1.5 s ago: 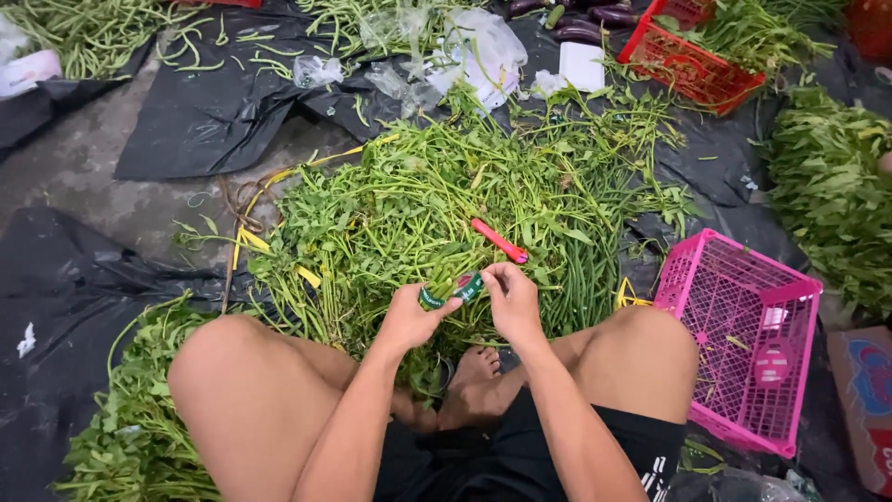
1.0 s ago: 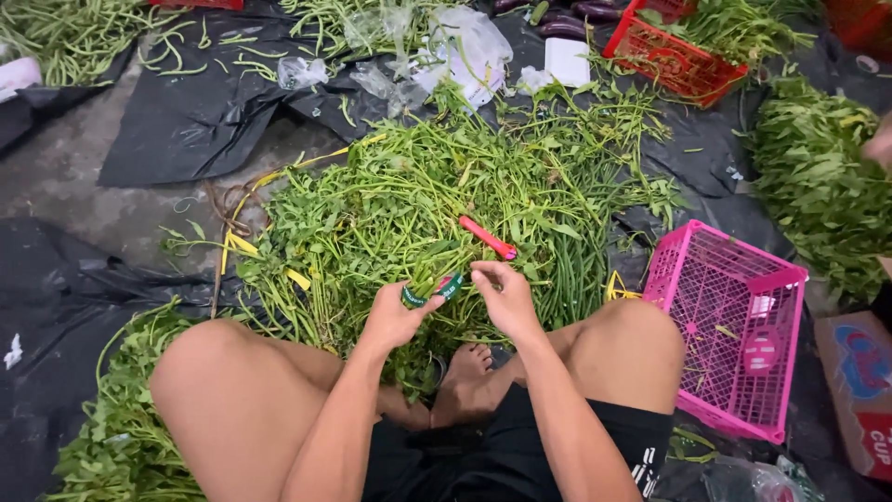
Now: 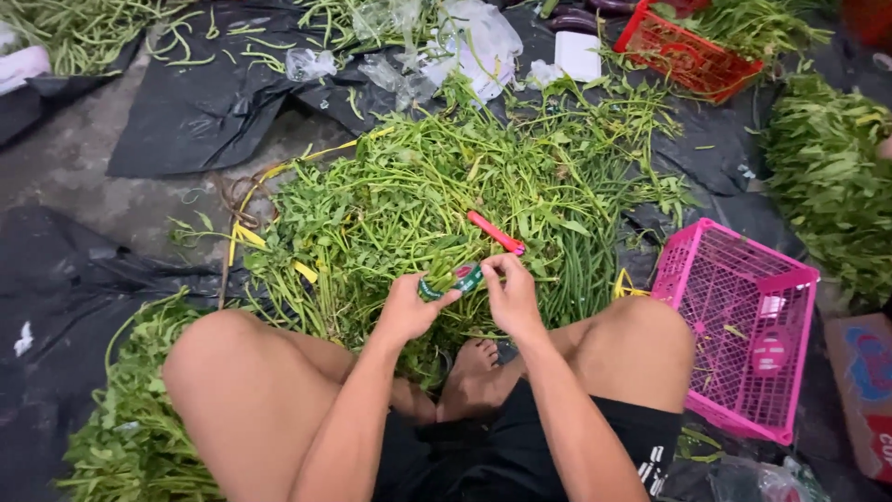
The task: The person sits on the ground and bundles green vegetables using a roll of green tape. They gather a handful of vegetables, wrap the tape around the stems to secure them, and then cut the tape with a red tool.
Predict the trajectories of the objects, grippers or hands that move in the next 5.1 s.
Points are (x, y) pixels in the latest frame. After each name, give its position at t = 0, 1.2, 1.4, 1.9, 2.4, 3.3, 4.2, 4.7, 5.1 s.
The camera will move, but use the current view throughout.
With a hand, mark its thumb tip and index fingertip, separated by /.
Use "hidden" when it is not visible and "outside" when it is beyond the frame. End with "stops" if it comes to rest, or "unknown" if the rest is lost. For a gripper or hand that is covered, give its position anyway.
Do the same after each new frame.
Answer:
bundle of leafy green stems: (428, 315) (431, 309) (428, 311) (437, 318) (435, 333) (423, 317) (434, 335) stops
roll of green tape: (468, 279) (475, 276) (472, 277) (473, 289) (476, 301) (457, 278) (465, 301) (482, 296) (488, 291)
left hand: (458, 292)/(440, 280) (457, 294)/(448, 293) (453, 294)/(445, 293) (461, 302)/(458, 298) (461, 322)/(456, 323) (454, 296)/(447, 295) (456, 303)/(455, 286) (423, 282)/(443, 259) (433, 279)/(432, 268)
right hand: (488, 264)/(482, 266) (495, 273)/(494, 273) (492, 277)/(492, 277) (485, 280)/(493, 273) (493, 282)/(497, 274) (501, 284)/(531, 230) (480, 293)/(481, 275) (496, 278)/(494, 267) (493, 275)/(499, 263)

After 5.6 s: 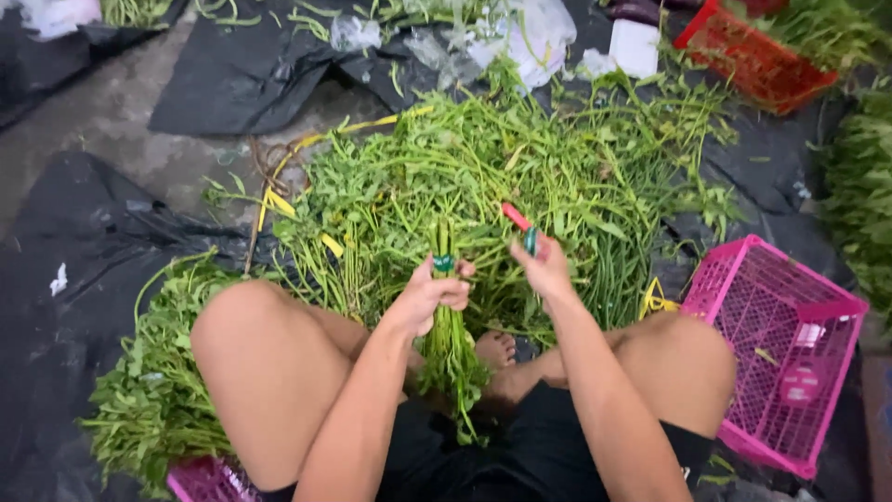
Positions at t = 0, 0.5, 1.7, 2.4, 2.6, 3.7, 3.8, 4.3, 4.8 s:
bundle of leafy green stems: (447, 323) (445, 327) (437, 318) (438, 318) (438, 319) (434, 315) stops
roll of green tape: (531, 243) (475, 253) (446, 261) (452, 266) (451, 264) (441, 260) stops
left hand: (466, 287)/(458, 258) (450, 241)/(452, 257) (459, 256)/(451, 262) (466, 261)/(455, 260) (463, 260)/(454, 258) (454, 256)/(447, 252) stops
right hand: (509, 246)/(536, 239) (497, 250)/(503, 234) (499, 279)/(506, 274) (494, 269)/(495, 282) (496, 264)/(499, 281) (492, 285)/(492, 291) (494, 277)/(498, 290) (491, 278)/(494, 282) (496, 274)/(492, 263)

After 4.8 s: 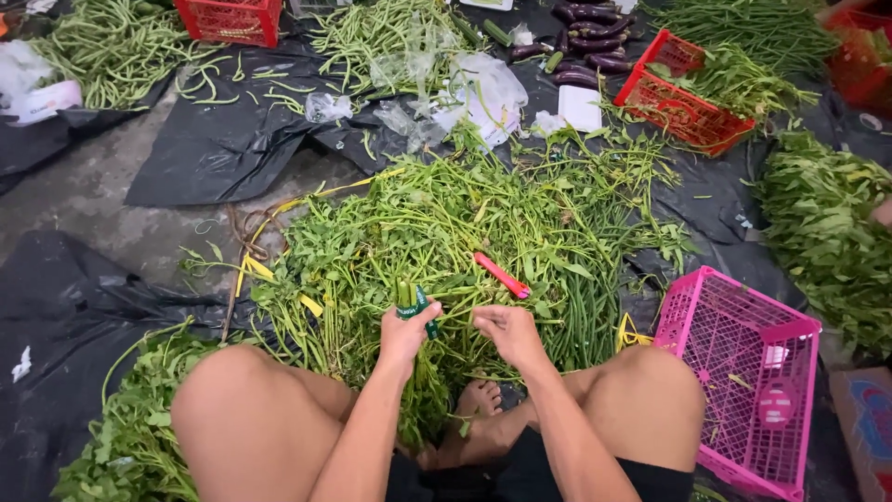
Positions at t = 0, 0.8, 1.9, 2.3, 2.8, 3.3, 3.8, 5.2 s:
roll of green tape: (426, 312) (426, 312) (428, 312) (433, 311) (457, 326) (465, 299) (505, 210) (505, 210)
left hand: (438, 308)/(431, 305) (439, 309)/(429, 307) (441, 308)/(432, 307) (450, 309)/(438, 311) (469, 319)/(448, 318) (463, 333)/(451, 339) (468, 333)/(456, 334) (463, 353)/(463, 329)
right hand: (477, 322)/(473, 312) (476, 320)/(481, 341) (485, 314)/(496, 307) (502, 309)/(507, 304) (464, 328)/(452, 322) (476, 316)/(482, 305) (456, 320)/(451, 316) (447, 326)/(460, 329)

